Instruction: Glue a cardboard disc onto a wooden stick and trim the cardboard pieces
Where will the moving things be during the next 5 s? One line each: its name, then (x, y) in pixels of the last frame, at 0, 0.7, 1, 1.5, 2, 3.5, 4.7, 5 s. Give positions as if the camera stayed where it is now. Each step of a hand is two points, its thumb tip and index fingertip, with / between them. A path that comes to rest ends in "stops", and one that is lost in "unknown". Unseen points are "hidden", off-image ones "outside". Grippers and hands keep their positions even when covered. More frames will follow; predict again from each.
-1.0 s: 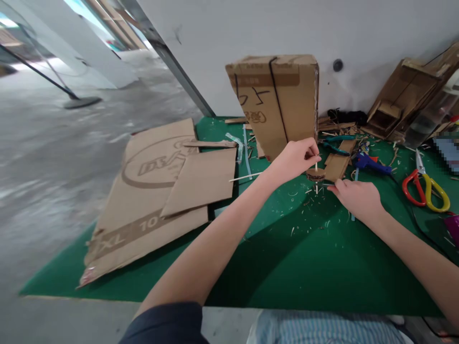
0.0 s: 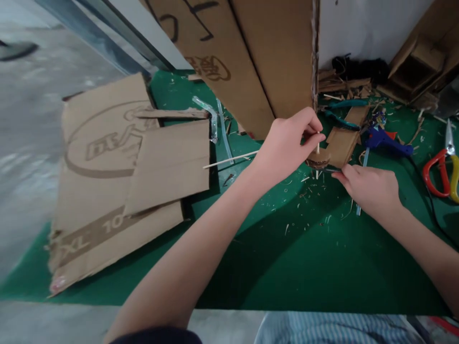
small metal knife: (331, 170) (327, 198) (327, 200) (331, 191) (331, 189) (329, 179) (332, 169) (332, 171)
left hand: (320, 138)/(321, 136) (324, 139)/(322, 139) (325, 140)/(323, 140) (343, 176)/(330, 153) (332, 169)/(328, 149) (320, 142)/(321, 141) stops
right hand: (336, 177)/(351, 180) (338, 191)/(323, 180) (336, 195)/(323, 179) (336, 192)/(329, 172) (340, 188)/(331, 168) (337, 181)/(351, 182) (340, 177)/(353, 179) (339, 178)/(352, 179)

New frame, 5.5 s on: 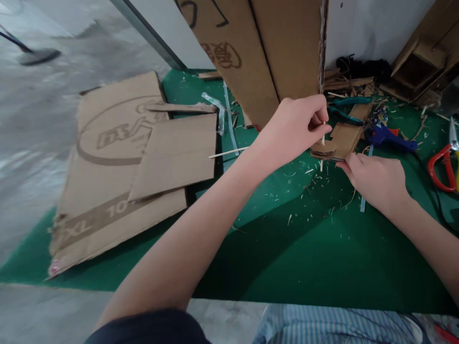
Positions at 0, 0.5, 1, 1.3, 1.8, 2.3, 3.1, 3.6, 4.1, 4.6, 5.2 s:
small metal knife: (335, 161) (333, 168) (332, 170) (332, 167) (335, 164) (336, 162) (339, 164) (340, 164) (338, 171) (341, 166) (340, 167)
right hand: (342, 168)/(354, 170) (341, 170)/(352, 172) (339, 172)/(350, 173) (340, 170)/(351, 172) (345, 170)/(346, 166) (341, 166)/(362, 171) (345, 171)/(363, 176) stops

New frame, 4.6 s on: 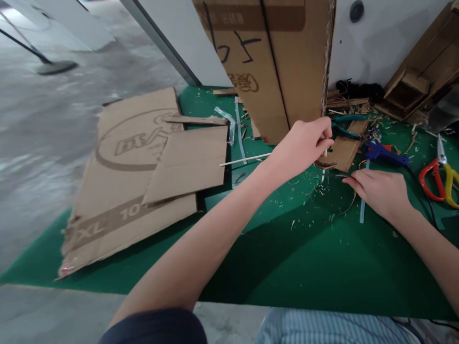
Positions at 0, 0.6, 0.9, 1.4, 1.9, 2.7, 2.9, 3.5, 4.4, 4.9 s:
right hand: (345, 180)/(360, 186) (341, 180)/(358, 184) (346, 176)/(354, 180) (344, 180)/(352, 181) stops

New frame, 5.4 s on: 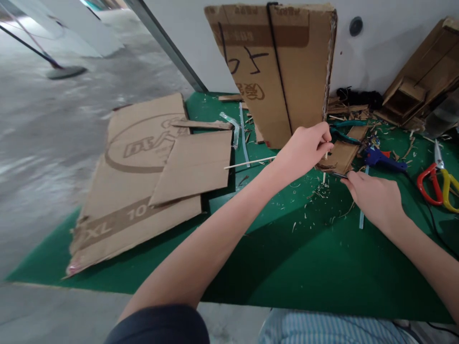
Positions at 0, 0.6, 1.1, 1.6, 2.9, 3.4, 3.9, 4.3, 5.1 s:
small metal knife: (339, 176) (337, 184) (338, 181) (340, 178) (339, 184) (340, 177) (341, 175) (341, 181) (342, 185)

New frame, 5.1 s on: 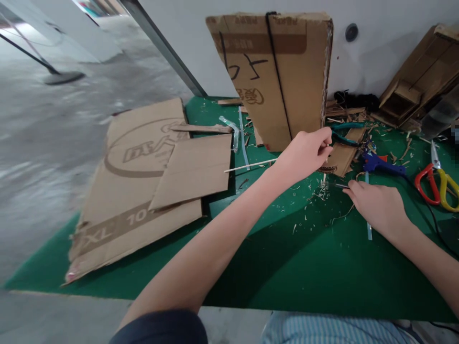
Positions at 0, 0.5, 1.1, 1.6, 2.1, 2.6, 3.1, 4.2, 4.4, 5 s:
small metal knife: (341, 186) (342, 181) (340, 177) (340, 177) (341, 178) (338, 187) (338, 182) (338, 175) stops
right hand: (348, 188)/(357, 191) (348, 186)/(356, 189) (348, 183)/(357, 187) (348, 183)/(357, 187) (347, 184)/(358, 188) (346, 192)/(354, 195) (347, 186)/(354, 191) (351, 181)/(345, 177) stops

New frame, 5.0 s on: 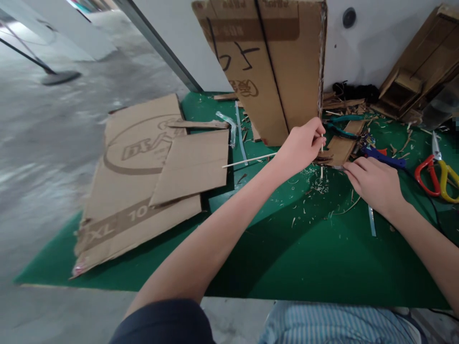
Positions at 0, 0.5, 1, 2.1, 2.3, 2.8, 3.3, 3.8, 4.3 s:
left hand: (321, 139)/(326, 137) (320, 139)/(327, 137) (320, 139)/(327, 137) (319, 141)/(327, 138) (318, 141)/(328, 139) (325, 144)/(334, 143) (323, 143)/(329, 142) (323, 143)/(330, 142) (322, 140)/(329, 138)
right hand: (351, 172)/(345, 168) (351, 172)/(347, 170) (352, 175)/(349, 176) (350, 176)/(350, 179) (345, 172)/(350, 176) (344, 179)/(348, 182) (351, 179)/(345, 176) (350, 182)/(340, 170) (356, 182)/(338, 167)

